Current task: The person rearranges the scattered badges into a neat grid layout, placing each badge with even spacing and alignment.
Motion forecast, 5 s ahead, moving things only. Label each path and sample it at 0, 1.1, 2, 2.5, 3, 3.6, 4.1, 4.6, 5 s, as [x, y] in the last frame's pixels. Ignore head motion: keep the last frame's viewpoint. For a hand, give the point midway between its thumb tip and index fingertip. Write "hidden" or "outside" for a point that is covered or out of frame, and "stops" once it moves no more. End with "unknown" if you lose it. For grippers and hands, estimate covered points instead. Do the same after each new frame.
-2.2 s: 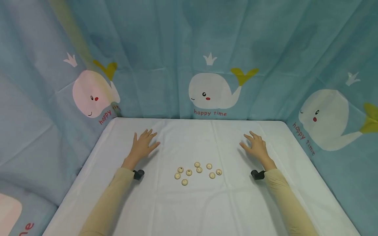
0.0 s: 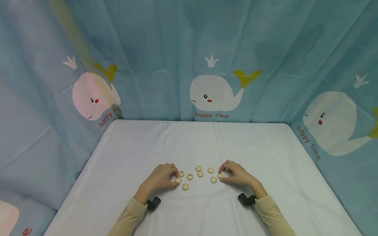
round gold badge: [178, 180] [175, 164] [176, 153] stops
left hand: [174, 183] [171, 166] [172, 154] [172, 152] [172, 154] [173, 162] [177, 174] [178, 177] [177, 178]

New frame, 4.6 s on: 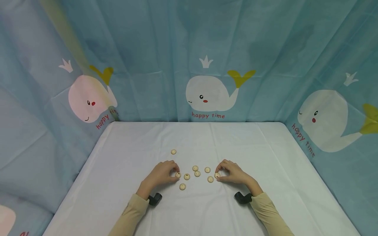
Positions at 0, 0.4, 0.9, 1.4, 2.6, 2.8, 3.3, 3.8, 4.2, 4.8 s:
round gold badge with dark mark: [178, 175] [178, 175] [177, 174] [172, 168] [162, 153] stops
left hand: [175, 177] [174, 178] [173, 177] [168, 170] [157, 153] [156, 153] [157, 152] [160, 157] [165, 163] [174, 179]

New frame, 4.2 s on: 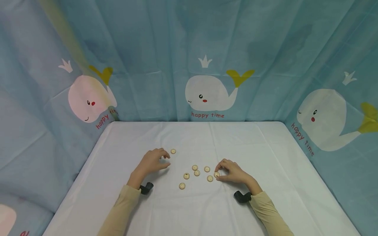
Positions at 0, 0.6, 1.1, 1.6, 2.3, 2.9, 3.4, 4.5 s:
round gold badge: [182, 186] [182, 186] [182, 186] [182, 186] [177, 183] [165, 173] [156, 164] [148, 152]
left hand: [165, 163] [174, 179] [179, 188] [178, 189] [172, 186] [160, 175] [152, 166] [143, 154]

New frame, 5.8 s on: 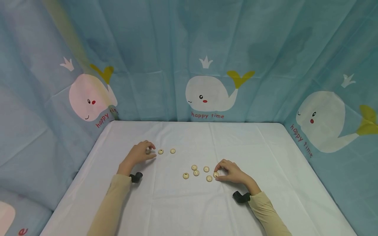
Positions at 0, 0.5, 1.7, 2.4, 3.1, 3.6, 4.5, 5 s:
round gold badge with dark mark: [185, 176] [185, 176] [186, 176] [184, 177] [177, 169] [174, 162] stops
left hand: [150, 154] [160, 158] [182, 178] [181, 179] [173, 171] [170, 164] [169, 162] [177, 163]

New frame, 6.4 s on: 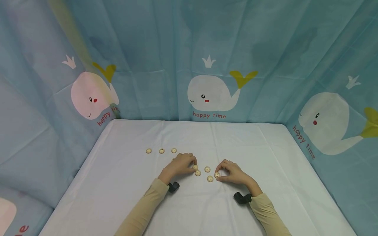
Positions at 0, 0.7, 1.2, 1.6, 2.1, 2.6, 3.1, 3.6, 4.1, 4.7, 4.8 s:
round gold badge: [196, 167] [192, 167] [182, 164] [176, 162] [168, 161] [163, 161] stops
left hand: [192, 169] [188, 168] [178, 166] [171, 164] [164, 163] [158, 162] [156, 162] [157, 162] [167, 163] [184, 170] [187, 171]

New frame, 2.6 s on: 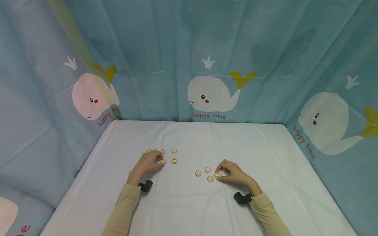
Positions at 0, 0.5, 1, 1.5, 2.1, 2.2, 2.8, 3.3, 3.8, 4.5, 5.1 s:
round gold badge: [198, 173] [198, 173] [198, 173] [198, 173] [198, 173] [198, 173] [198, 173] [198, 174] [197, 174] [191, 170] [180, 166]
left hand: [158, 163] [157, 162] [158, 162] [167, 163] [185, 170] [187, 171] [193, 175] [194, 175] [193, 175] [186, 172] [176, 168]

